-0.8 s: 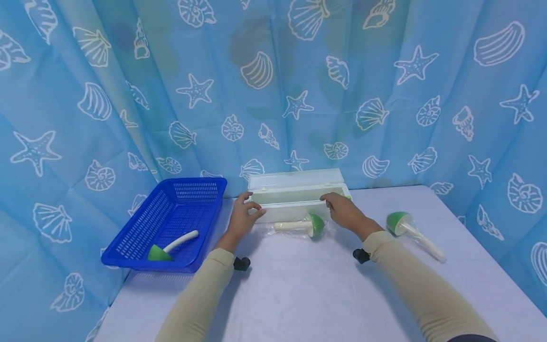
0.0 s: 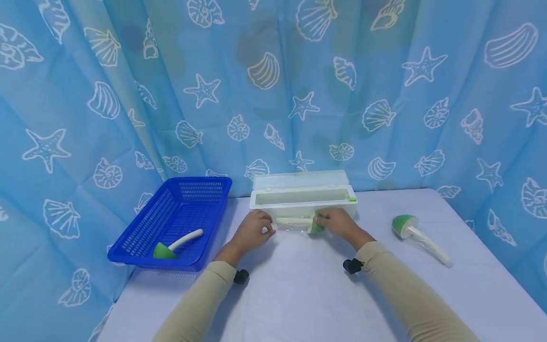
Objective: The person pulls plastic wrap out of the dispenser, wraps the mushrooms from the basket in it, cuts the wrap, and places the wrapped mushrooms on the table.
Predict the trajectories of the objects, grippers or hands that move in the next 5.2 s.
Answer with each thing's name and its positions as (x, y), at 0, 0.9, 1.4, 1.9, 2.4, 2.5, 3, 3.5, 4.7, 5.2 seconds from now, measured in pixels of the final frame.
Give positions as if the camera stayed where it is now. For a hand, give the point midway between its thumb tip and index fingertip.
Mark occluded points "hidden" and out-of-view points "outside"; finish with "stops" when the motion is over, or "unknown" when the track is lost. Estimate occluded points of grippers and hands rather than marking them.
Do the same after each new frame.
green-capped toy mushroom: (303, 223) (306, 224) (309, 226) (309, 226) (313, 228) (316, 228) (318, 229) (318, 232) (322, 226) (318, 225)
left hand: (277, 229) (290, 225) (297, 236) (298, 241) (306, 241) (309, 243) (306, 240) (307, 240) (312, 243) (302, 226)
right hand: (318, 213) (324, 223) (326, 217) (332, 207) (324, 205) (325, 206) (326, 205) (323, 213) (331, 205) (325, 208)

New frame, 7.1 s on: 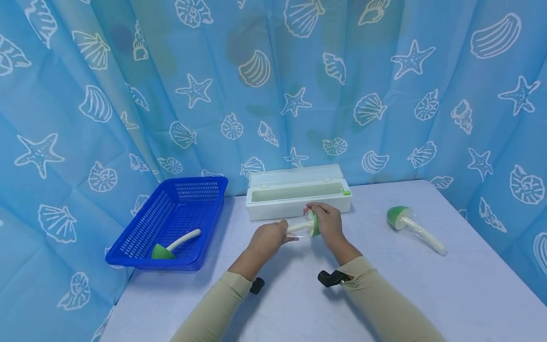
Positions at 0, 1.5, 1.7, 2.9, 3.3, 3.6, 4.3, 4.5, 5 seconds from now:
green-capped toy mushroom: (305, 225) (301, 206) (298, 202) (307, 201) (302, 201) (321, 210) (366, 229) (379, 226) (381, 219)
left hand: (294, 232) (294, 218) (299, 224) (304, 227) (303, 231) (296, 237) (281, 236) stops
right hand: (313, 204) (299, 212) (298, 211) (311, 203) (302, 211) (322, 218) (375, 229) (387, 227) (387, 225)

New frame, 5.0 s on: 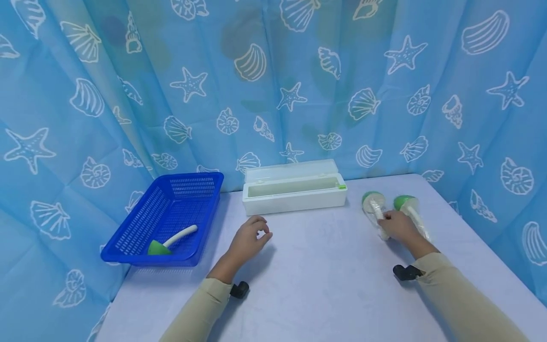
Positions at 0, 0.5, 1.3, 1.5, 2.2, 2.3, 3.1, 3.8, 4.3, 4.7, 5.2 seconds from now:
left hand: (275, 232) (269, 231) (256, 211) (254, 205) (249, 200) stops
right hand: (381, 218) (379, 216) (365, 202) (354, 197) (343, 190) (342, 190) (316, 192) (266, 202) (251, 207) (250, 209) (273, 215)

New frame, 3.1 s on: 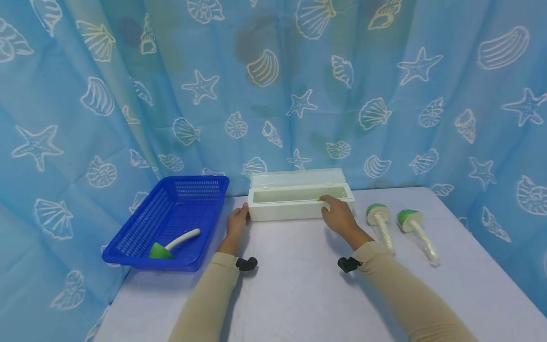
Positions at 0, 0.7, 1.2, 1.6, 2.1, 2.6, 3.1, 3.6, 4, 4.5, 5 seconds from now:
left hand: (253, 206) (253, 207) (253, 208) (254, 209) (252, 208) (259, 194) (271, 199) (270, 192) (280, 197) stops
right hand: (323, 200) (271, 209) (256, 213) (255, 215) (278, 222) (327, 205) (337, 192) (335, 187) (335, 186) (336, 190) (337, 190)

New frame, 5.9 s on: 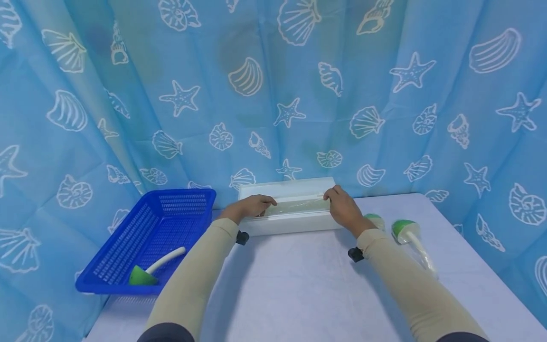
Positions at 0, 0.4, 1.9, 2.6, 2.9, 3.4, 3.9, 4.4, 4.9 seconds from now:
left hand: (278, 204) (294, 204) (279, 207) (267, 208) (267, 209) (265, 210) (264, 205) (264, 212) (256, 200)

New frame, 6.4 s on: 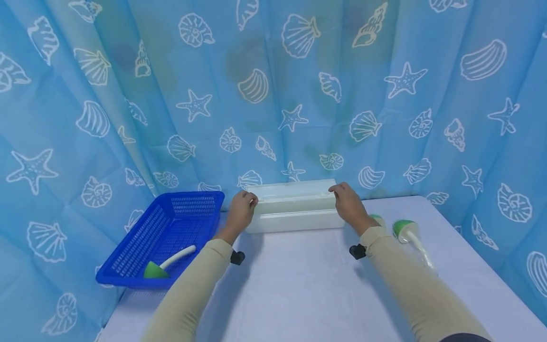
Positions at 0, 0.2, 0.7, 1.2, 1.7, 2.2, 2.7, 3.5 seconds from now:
clear plastic wrap sheet: (294, 200) (292, 198) (292, 192) (289, 189) (288, 184) (288, 179) (287, 176) (287, 166)
left hand: (262, 199) (258, 194) (256, 183) (252, 179) (251, 170) (250, 161) (248, 153) (244, 137)
right hand: (335, 191) (335, 186) (337, 175) (332, 166) (332, 158) (333, 150) (332, 140) (333, 121)

